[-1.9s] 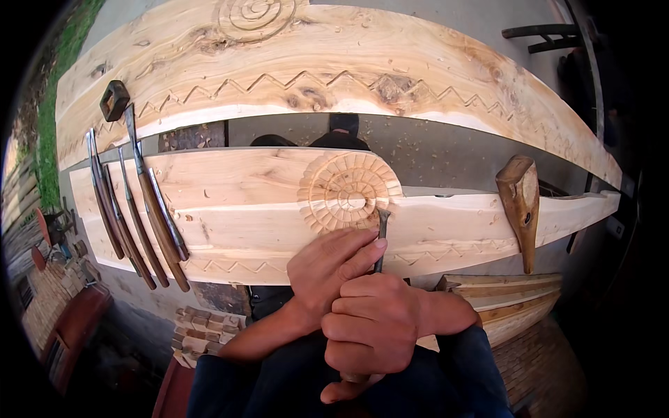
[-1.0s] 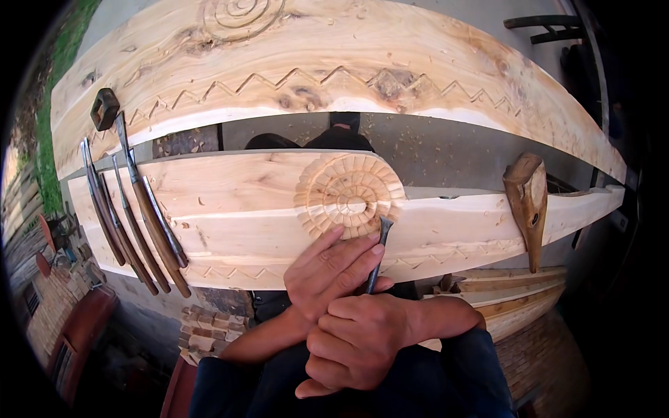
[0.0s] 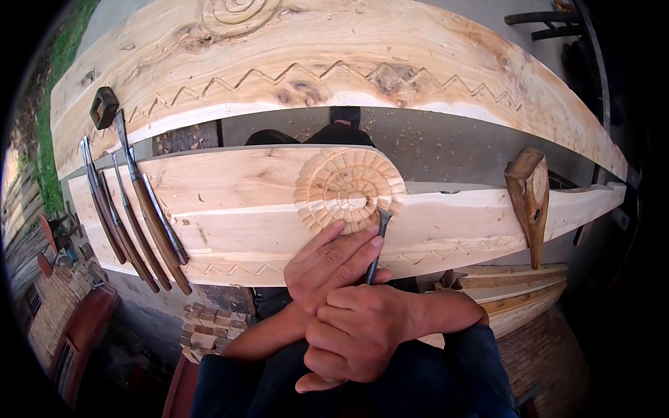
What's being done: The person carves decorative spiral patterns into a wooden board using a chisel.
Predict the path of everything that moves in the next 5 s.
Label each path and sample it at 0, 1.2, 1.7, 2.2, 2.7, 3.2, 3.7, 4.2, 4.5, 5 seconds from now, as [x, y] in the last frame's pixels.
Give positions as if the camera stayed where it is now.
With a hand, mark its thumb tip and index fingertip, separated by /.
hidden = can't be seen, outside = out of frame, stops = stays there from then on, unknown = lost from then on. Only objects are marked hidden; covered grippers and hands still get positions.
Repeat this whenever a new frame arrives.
wood-handled carving chisel: [369, 282] [454, 305] [481, 240] [454, 214] [437, 208] [431, 198] [414, 268] [496, 277] [499, 281] [497, 253]
left hand: [392, 274]/[380, 238] [400, 275]/[389, 233] [406, 271]/[402, 246] [404, 260]/[403, 231] [409, 277]/[405, 259] [411, 290]/[402, 278] [396, 292]/[390, 279] [393, 239]/[389, 204] [396, 262]/[393, 238] [384, 268]/[383, 243]
right hand: [296, 381]/[342, 345] [362, 364]/[428, 306] [613, 289]/[544, 265] [615, 220]/[522, 224] [614, 168]/[505, 199] [564, 93]/[478, 168] [606, 173]/[476, 237] [589, 343]/[540, 307] [583, 353]/[545, 310] [608, 282]/[556, 276]

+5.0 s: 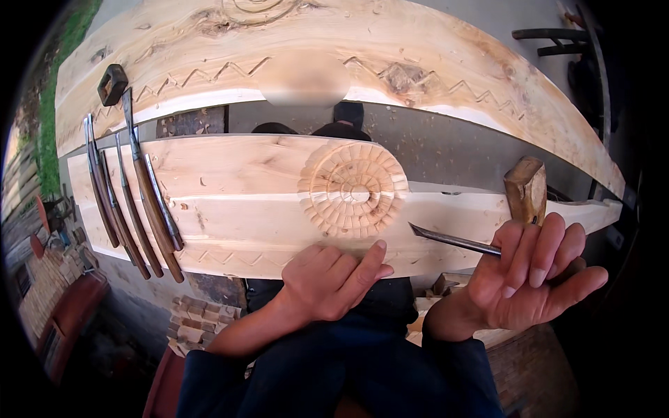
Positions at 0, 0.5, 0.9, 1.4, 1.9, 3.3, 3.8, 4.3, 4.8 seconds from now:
wood-handled carving chisel: [497, 252] [356, 284] [357, 275] [360, 268] [367, 271] [406, 296] [430, 273] [440, 241] [441, 236]
left hand: [382, 265]/[384, 239] [387, 262]/[381, 236] [382, 254]/[372, 232] [382, 250]/[374, 227] [383, 253]/[380, 231] [381, 268]/[400, 253] [390, 259]/[404, 236] [396, 249]/[404, 221] [385, 253]/[403, 221]
right hand: [605, 282]/[554, 275] [250, 374]/[300, 346] [251, 363]/[308, 338] [255, 359]/[313, 331] [271, 372]/[317, 334] outside/[414, 361] [515, 399]/[463, 331] [582, 298]/[498, 275] [584, 292]/[500, 266]

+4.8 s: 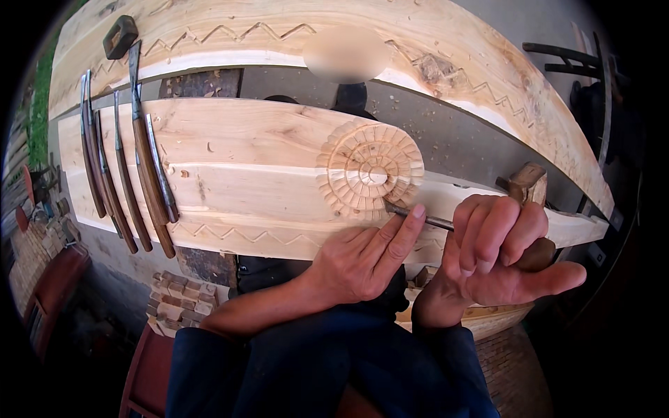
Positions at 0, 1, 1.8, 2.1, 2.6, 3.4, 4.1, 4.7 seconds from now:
wood-handled carving chisel: [454, 227] [454, 197] [461, 216] [459, 213] [456, 200] [448, 243] [458, 240] [447, 226]
left hand: [390, 239]/[415, 208] [407, 234]/[413, 196] [414, 242]/[422, 208] [413, 240]/[420, 204] [410, 236]/[416, 198] [403, 247]/[408, 225] [407, 246]/[417, 217] [407, 240]/[409, 211]
right hand: [580, 292]/[511, 260] [595, 177]/[519, 197] [594, 245]/[523, 235] [592, 236]/[521, 229] [595, 185]/[522, 202] [574, 300]/[509, 275] [577, 290]/[512, 265] [577, 272]/[505, 251]

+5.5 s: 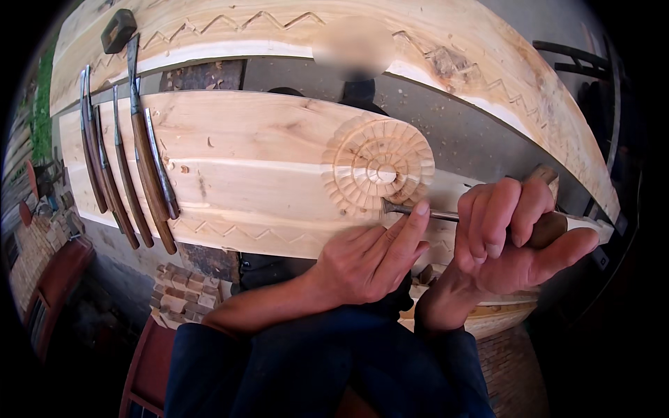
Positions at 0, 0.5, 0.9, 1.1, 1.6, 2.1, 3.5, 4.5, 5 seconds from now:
wood-handled carving chisel: [458, 217] [454, 209] [453, 219] [449, 239] [455, 240] [449, 231] [442, 229] [484, 259] [489, 257]
left hand: [415, 239]/[416, 202] [414, 238]/[414, 198] [410, 235]/[417, 207] [410, 241]/[416, 215] [410, 240]/[418, 217] [408, 238]/[412, 209] [401, 229]/[408, 210] [374, 227]/[385, 196] [364, 223]/[369, 199]
right hand: [596, 251]/[521, 240] [602, 206]/[521, 223] [587, 253]/[514, 249] [571, 313]/[506, 277] [569, 303]/[509, 275] [572, 286]/[508, 263] [567, 266]/[499, 258] [578, 324]/[532, 296] [580, 319]/[535, 291]

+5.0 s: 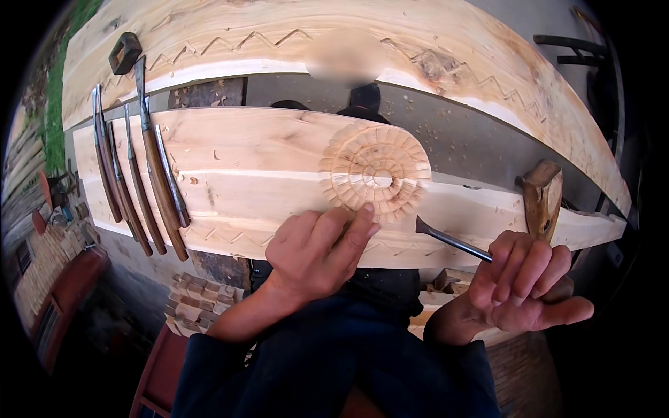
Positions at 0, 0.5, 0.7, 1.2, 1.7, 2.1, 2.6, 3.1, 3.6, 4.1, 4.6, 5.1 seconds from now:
wood-handled carving chisel: [490, 258] [475, 256] [468, 247] [446, 231] [445, 237] [438, 234] [329, 254] [492, 297] [490, 280] [452, 230] [453, 229] [446, 231]
left hand: [366, 228]/[369, 204] [362, 225]/[370, 204] [349, 229]/[352, 214] [378, 245]/[388, 222] [381, 245]/[391, 222] [381, 244]/[388, 220] [370, 244]/[372, 223] [374, 240]/[384, 224] [388, 265]/[404, 243] [371, 241]/[382, 221] stops
right hand: [587, 319]/[539, 292] [584, 314]/[528, 288] [582, 303]/[522, 276] [580, 271]/[505, 256] [580, 307]/[504, 270] [580, 305]/[498, 268] [192, 274]/[307, 249] [549, 407]/[520, 334] [572, 374]/[531, 326] [579, 257]/[512, 249] [580, 255]/[512, 252] [578, 272]/[507, 254]

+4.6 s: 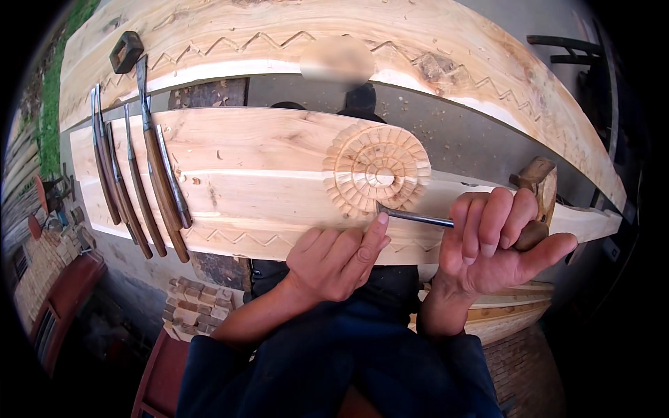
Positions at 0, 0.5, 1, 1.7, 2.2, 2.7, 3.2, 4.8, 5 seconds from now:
wood-handled carving chisel: [453, 224] [447, 226] [442, 229] [462, 224] [501, 257] [425, 340] [415, 372] [196, 168] [338, 304]
left hand: [373, 235]/[384, 213] [374, 235]/[384, 213] [373, 237]/[381, 213] [372, 238]/[386, 221] [381, 237]/[380, 220] [391, 305]/[393, 290] [368, 316]/[357, 299] [303, 228]/[278, 221] [325, 242]/[303, 234]
right hand: [577, 244]/[510, 244] [575, 261]/[507, 246] [572, 281]/[500, 255] [582, 255]/[516, 241] [600, 299]/[551, 284] [530, 372]/[469, 353] [414, 400]/[406, 341] [129, 173]/[172, 141] [310, 309]/[321, 263]

